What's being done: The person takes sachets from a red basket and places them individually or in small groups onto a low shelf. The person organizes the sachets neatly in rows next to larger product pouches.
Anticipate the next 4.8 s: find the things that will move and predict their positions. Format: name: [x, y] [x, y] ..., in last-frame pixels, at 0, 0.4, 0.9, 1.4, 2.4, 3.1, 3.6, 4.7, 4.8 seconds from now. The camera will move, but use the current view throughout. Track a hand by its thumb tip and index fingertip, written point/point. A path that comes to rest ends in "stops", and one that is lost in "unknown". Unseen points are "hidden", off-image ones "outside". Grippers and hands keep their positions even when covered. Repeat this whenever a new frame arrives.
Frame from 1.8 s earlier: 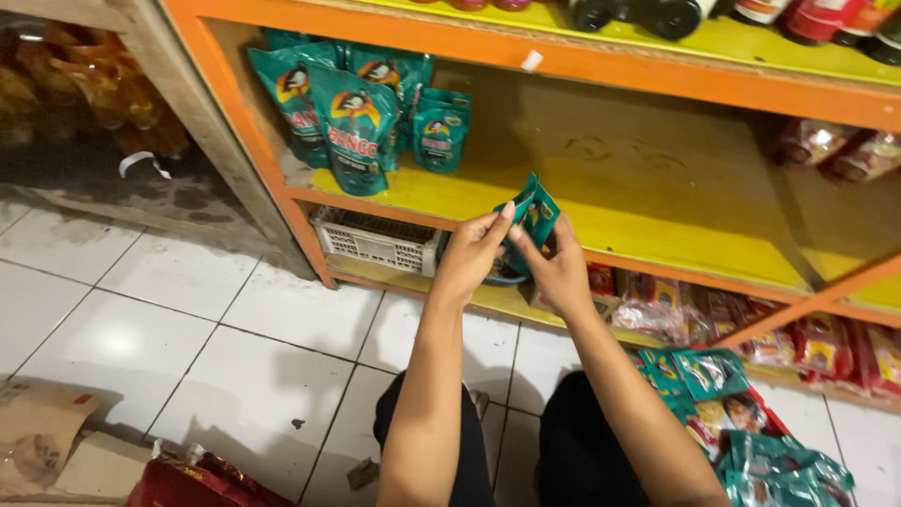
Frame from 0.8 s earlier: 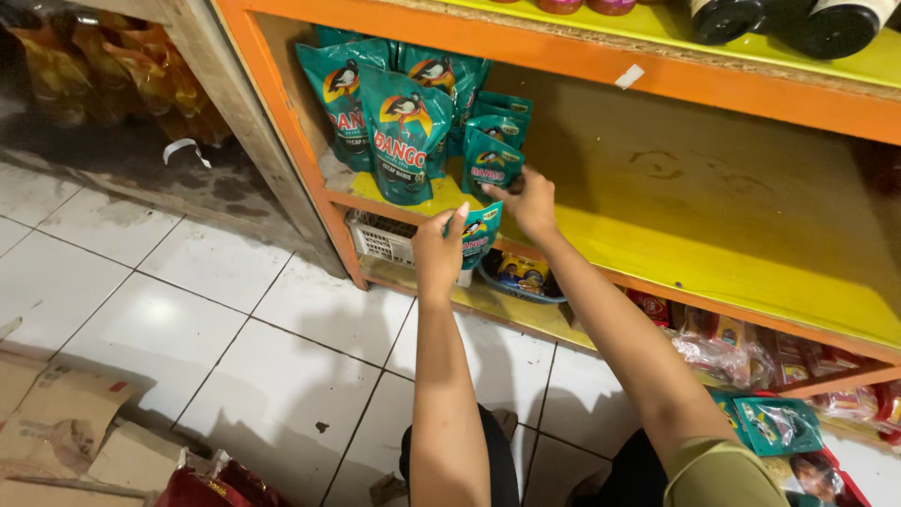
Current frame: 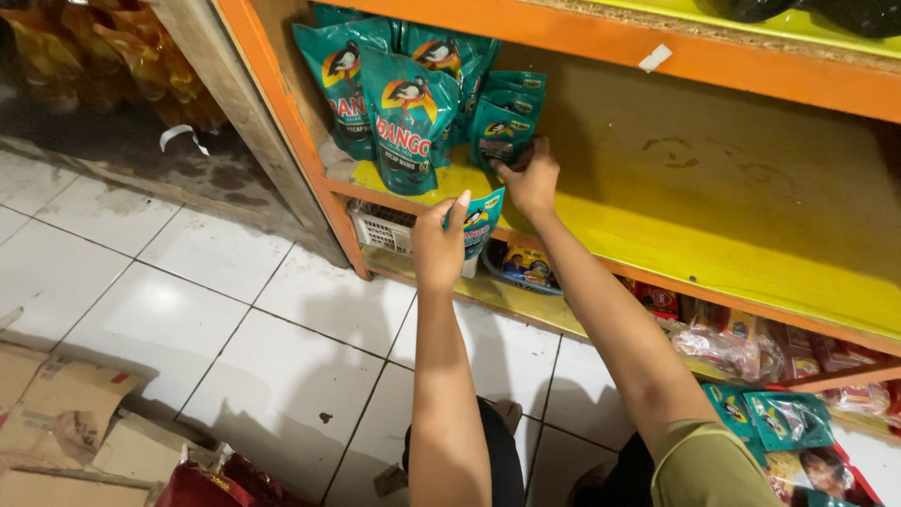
small teal Bango sachet: [501, 137] [508, 117] stops
small teal Bango sachet: [480, 223] [484, 219] [497, 144] [497, 147] hidden hidden hidden [496, 134] [496, 134]
small teal Bango sachet: hidden hidden hidden hidden hidden hidden [848, 460] [813, 418] [819, 418]
left hand: [466, 194]/[463, 204] [464, 182]/[471, 192] [478, 201]/[444, 159] [504, 210]/[483, 174] [828, 455]/[830, 443] [847, 485]/[810, 476] [859, 455]/[838, 446] [826, 402]/[823, 395] [827, 403]/[823, 394]
right hand: [498, 160]/[526, 145] [509, 209]/[506, 206] [504, 158]/[518, 150] [494, 181]/[518, 164] outside outside [769, 497]/[791, 499] outside outside

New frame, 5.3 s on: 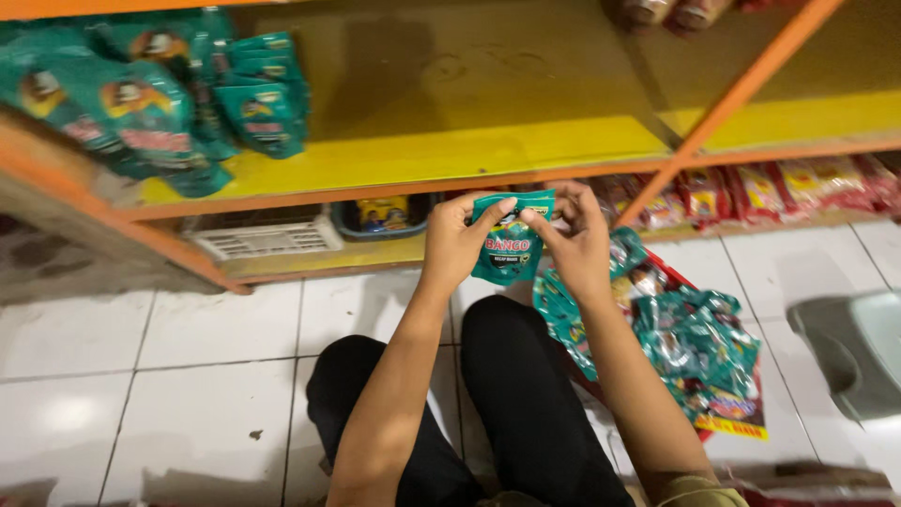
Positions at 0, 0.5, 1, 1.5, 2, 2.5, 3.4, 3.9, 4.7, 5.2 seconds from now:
small teal Bango sachet: [510, 237] [320, 215] [261, 204] [260, 133] [250, 129] [236, 106] stops
small teal Bango sachet: [467, 233] [354, 224] [235, 215] [220, 205] [226, 205] [261, 195] [243, 141] stops
small teal Bango sachet: hidden hidden hidden hidden hidden hidden hidden hidden [629, 282] [640, 316]
left hand: [509, 203]/[508, 198] [306, 174]/[308, 174] [187, 177]/[208, 183] [141, 183]/[167, 188] [152, 180]/[178, 189] [166, 168]/[185, 165] [388, 149]/[389, 143] [594, 259]/[590, 269] [645, 295]/[626, 305] [664, 310]/[656, 311]
right hand: [524, 217]/[543, 194] [335, 193]/[357, 190] [281, 176]/[292, 178] [265, 168]/[292, 146] [252, 162]/[276, 138] [256, 171]/[253, 169] [402, 221]/[397, 198] [639, 312]/[645, 302] [618, 330]/[633, 306] [670, 319]/[672, 336]

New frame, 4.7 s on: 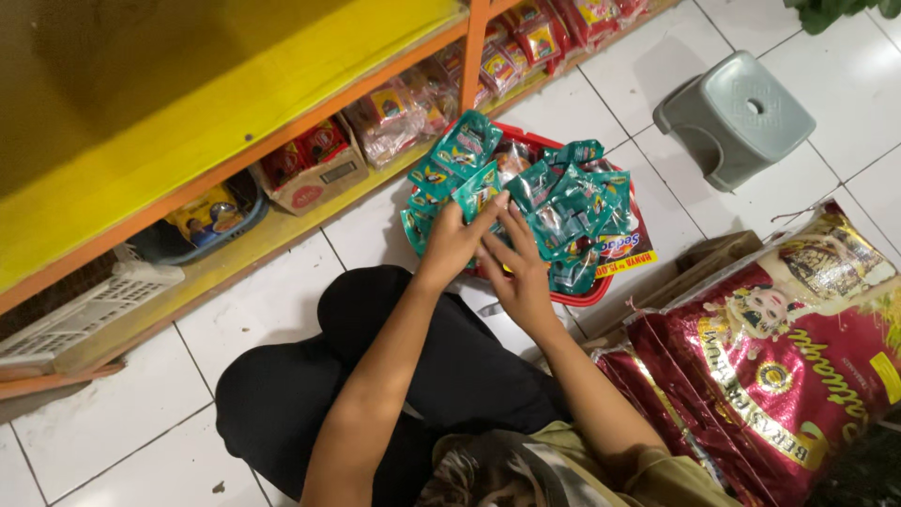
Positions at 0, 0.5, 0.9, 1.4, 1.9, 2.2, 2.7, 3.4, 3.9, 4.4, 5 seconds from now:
small teal Bango sachet: [479, 193] [505, 228] [512, 239] [497, 199] [483, 185] [475, 189] [424, 190] [99, 304] outside outside outside
small teal Bango sachet: hidden hidden hidden hidden hidden hidden hidden [133, 195] outside outside outside
left hand: [496, 202]/[488, 217] [514, 215]/[510, 215] [513, 220]/[511, 216] [479, 195]/[475, 205] [463, 178]/[458, 203] [468, 177]/[468, 192] [438, 173]/[445, 184] [217, 182]/[224, 176] outside outside outside
right hand: [480, 254]/[482, 225] [525, 218]/[535, 232] [519, 228]/[532, 252] [580, 231]/[590, 199] [550, 260]/[555, 228] [548, 263]/[555, 251] [543, 216]/[542, 210] [262, 163]/[270, 139] [26, 144]/[34, 145] [59, 184]/[84, 154] [48, 115]/[57, 79]

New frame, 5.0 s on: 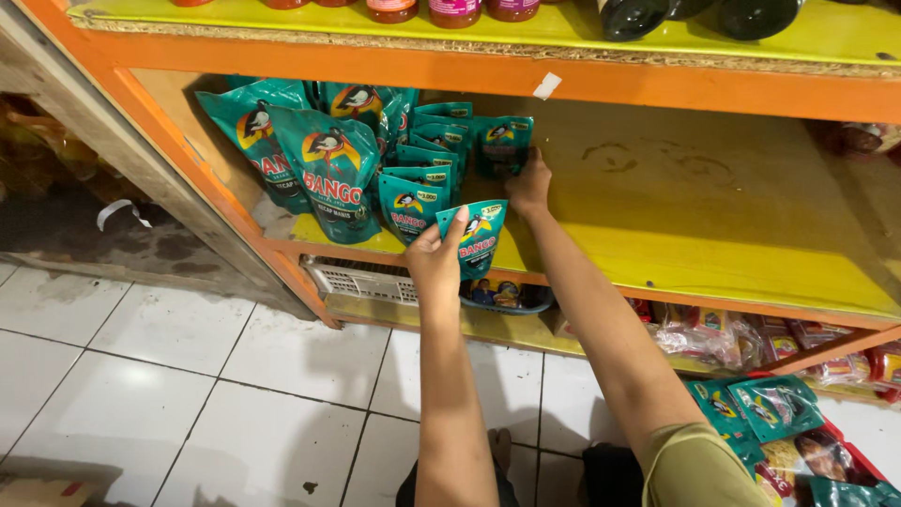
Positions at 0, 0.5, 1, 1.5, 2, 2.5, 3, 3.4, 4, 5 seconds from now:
small teal Bango sachet: [474, 237] [488, 231] [524, 222] [522, 163] [502, 151] stops
small teal Bango sachet: [774, 406] [774, 406] [774, 406] [774, 406] [774, 406] [774, 406] [774, 406] [774, 406] [780, 405] [711, 348]
small teal Bango sachet: hidden hidden hidden hidden hidden hidden hidden hidden [791, 408] [675, 323]
left hand: [461, 211]/[466, 212] [476, 207]/[482, 209] [485, 204]/[490, 194] [482, 209]/[483, 198] [494, 210]/[496, 198] [608, 249]/[614, 239] [855, 471]/[858, 440] [854, 453]/[843, 429] [804, 407]/[802, 403] [671, 308]/[676, 314]
right hand: [499, 167]/[522, 153] [511, 168]/[538, 142] [542, 227]/[535, 232] [512, 191]/[540, 173] [508, 184]/[526, 160] [625, 281]/[649, 246] outside outside [838, 455]/[834, 413] [802, 367]/[804, 389]

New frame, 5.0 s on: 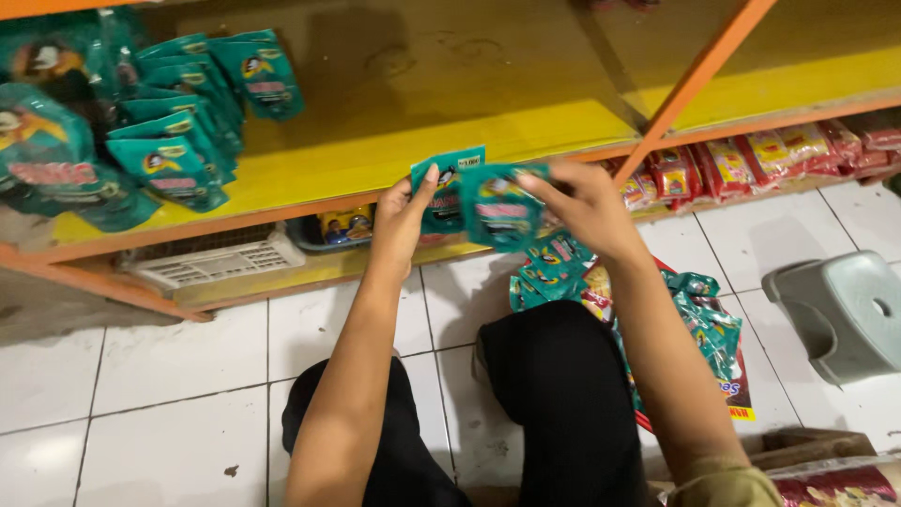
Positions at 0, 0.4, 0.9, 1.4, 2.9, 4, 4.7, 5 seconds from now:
small teal Bango sachet: [504, 206] [388, 195] [370, 206] [351, 195] [285, 108] [264, 102] [256, 95] [255, 92]
small teal Bango sachet: [443, 187] [407, 182] [356, 174] [298, 165] [170, 204] [207, 198] [230, 197] [221, 193]
left hand: [431, 174]/[446, 180] [359, 170]/[373, 178] [346, 181]/[350, 177] [318, 174]/[324, 168] [142, 182]/[160, 187] [194, 175]/[213, 188] [212, 177]/[231, 189] [209, 174]/[229, 184]
right hand: [522, 183]/[535, 202] [392, 163]/[410, 161] [370, 182]/[369, 177] [339, 168]/[345, 171] [290, 141]/[311, 114] [313, 126]/[297, 100] [289, 130]/[298, 129] [295, 109]/[297, 106]

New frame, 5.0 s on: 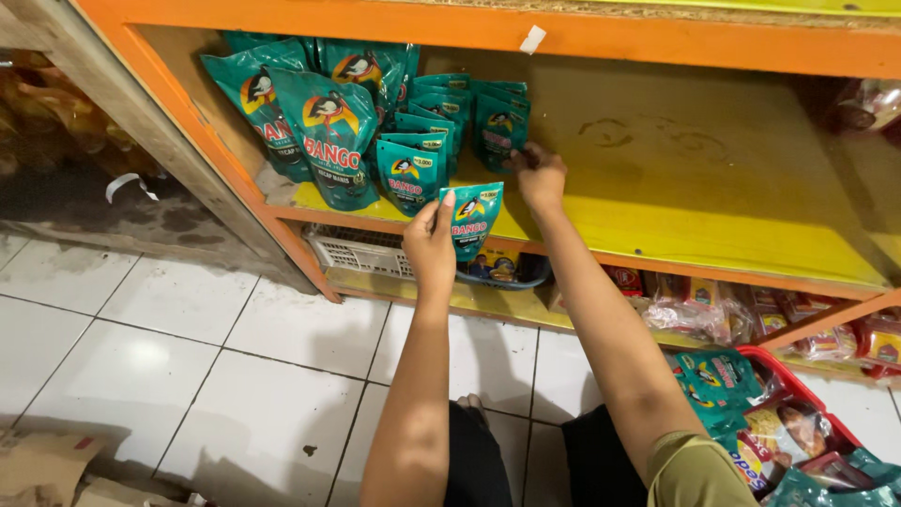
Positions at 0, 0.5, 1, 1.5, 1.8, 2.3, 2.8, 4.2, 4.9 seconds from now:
small teal Bango sachet: [472, 218] [483, 219] [478, 212] [503, 153] [499, 145] stops
small teal Bango sachet: hidden hidden hidden hidden hidden hidden [871, 500] [807, 340] [800, 309]
small teal Bango sachet: hidden hidden hidden hidden hidden hidden hidden [755, 379] [815, 335]
left hand: [450, 194]/[455, 204] [463, 195]/[467, 208] [451, 194]/[461, 204] [468, 197]/[464, 180] [473, 205]/[478, 188] [503, 206]/[507, 192] [851, 410]/[863, 371] [774, 321]/[760, 324] [780, 298]/[776, 285]
right hand: [513, 152]/[514, 150] [516, 162]/[524, 138] [530, 215]/[511, 169] [531, 142]/[527, 145] [504, 170]/[525, 140] [538, 170]/[561, 148] [876, 407]/[882, 389] [708, 388]/[743, 358] [852, 348]/[835, 339]

